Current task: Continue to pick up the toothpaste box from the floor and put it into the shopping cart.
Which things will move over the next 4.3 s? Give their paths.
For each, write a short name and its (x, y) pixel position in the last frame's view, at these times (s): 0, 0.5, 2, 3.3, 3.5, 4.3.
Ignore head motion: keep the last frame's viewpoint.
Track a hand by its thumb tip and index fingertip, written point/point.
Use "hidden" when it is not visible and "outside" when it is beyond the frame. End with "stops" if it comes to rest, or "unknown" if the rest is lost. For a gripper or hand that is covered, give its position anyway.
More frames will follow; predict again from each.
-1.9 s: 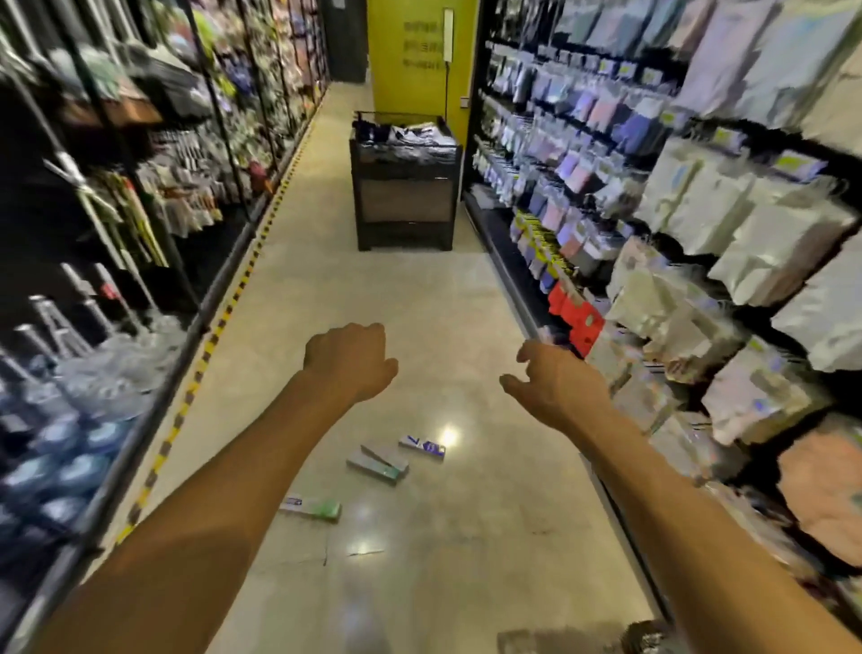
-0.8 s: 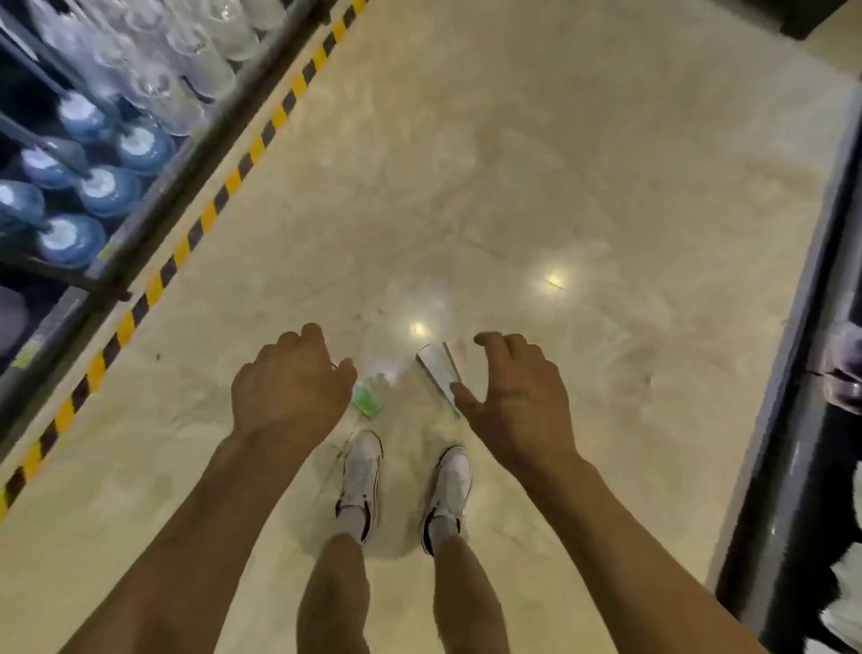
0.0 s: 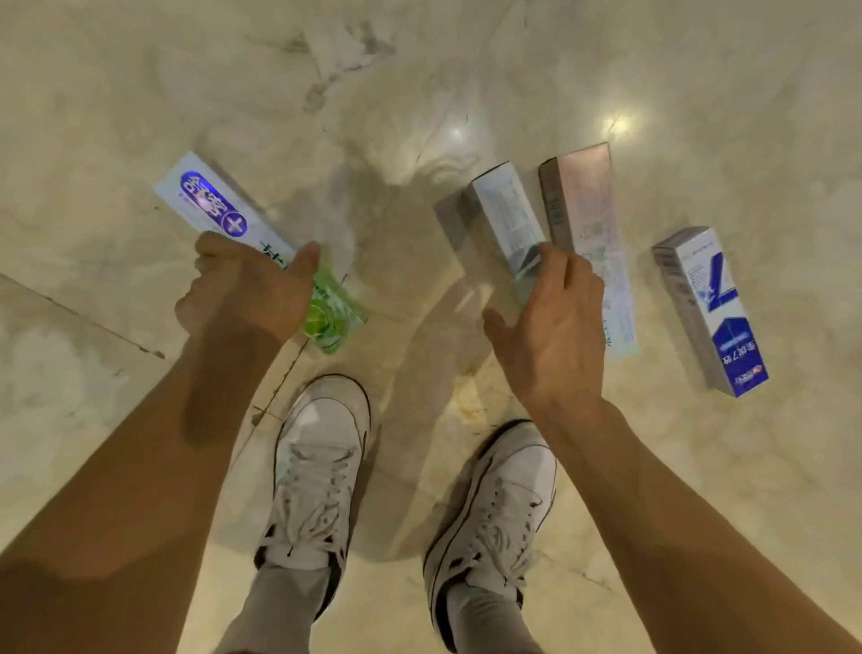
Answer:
white and green toothpaste box with purple logo: (263, 251) (327, 269) hidden hidden hidden hidden
left hand: (312, 241)/(204, 243) (371, 278)/(259, 211) unknown
right hand: (490, 314)/(535, 262) (517, 289)/(541, 248) unknown

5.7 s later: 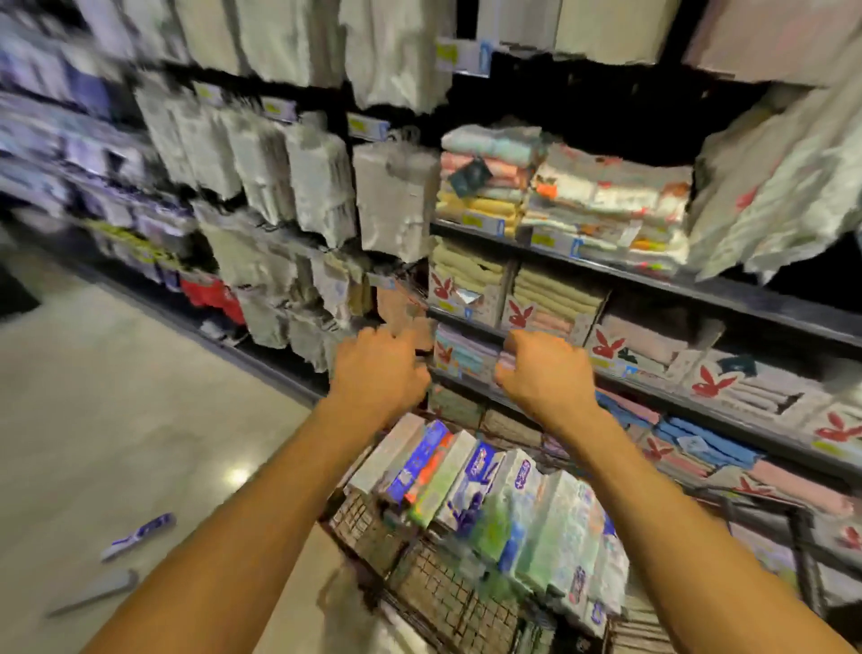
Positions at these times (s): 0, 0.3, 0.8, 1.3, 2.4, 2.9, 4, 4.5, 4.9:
pink iridescent toothpaste box: (94, 592) (94, 592) (94, 592) (94, 592) (94, 592) (84, 598) outside outside (35, 273)
blue and white toothpaste box with a 7: (139, 537) (139, 537) (139, 537) (139, 537) (139, 537) (139, 542) outside outside (109, 299)
left hand: (424, 363)/(403, 340) (120, 377)/(101, 371) outside outside (33, 584)/(24, 600) (94, 575)/(73, 608) outside outside (24, 263)/(26, 235)
right hand: (498, 365)/(512, 350) (284, 341)/(320, 336) outside outside (84, 533)/(79, 519) (130, 545)/(125, 532) outside outside (57, 265)/(78, 270)

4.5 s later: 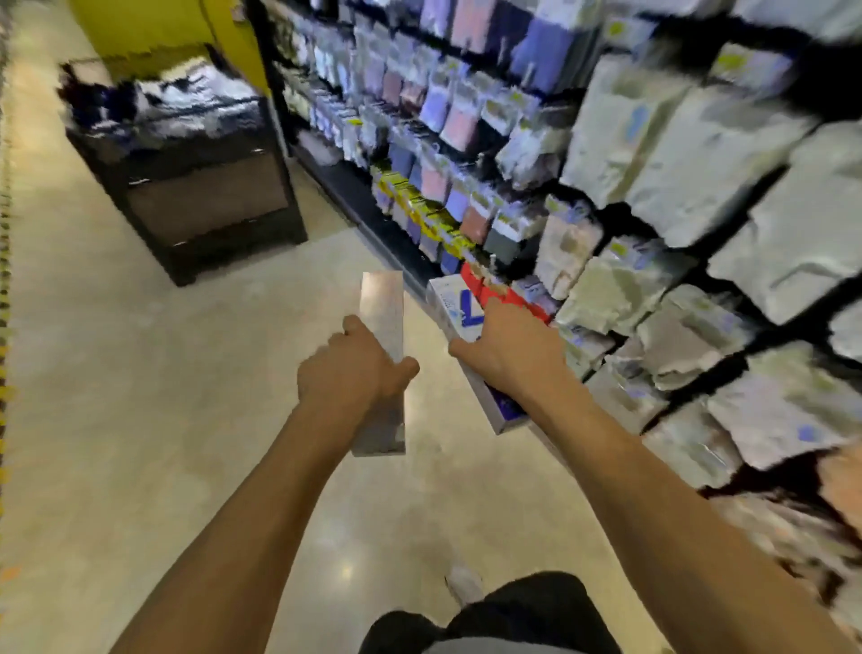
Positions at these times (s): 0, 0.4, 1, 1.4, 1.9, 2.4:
pink iridescent toothpaste box: (381, 363) (718, 536) hidden hidden outside outside
blue and white toothpaste box with a 7: (475, 353) outside hidden hidden hidden outside
left hand: (410, 359)/(355, 331) (794, 581)/(720, 452) unknown
right hand: (451, 338)/(485, 324) outside unknown

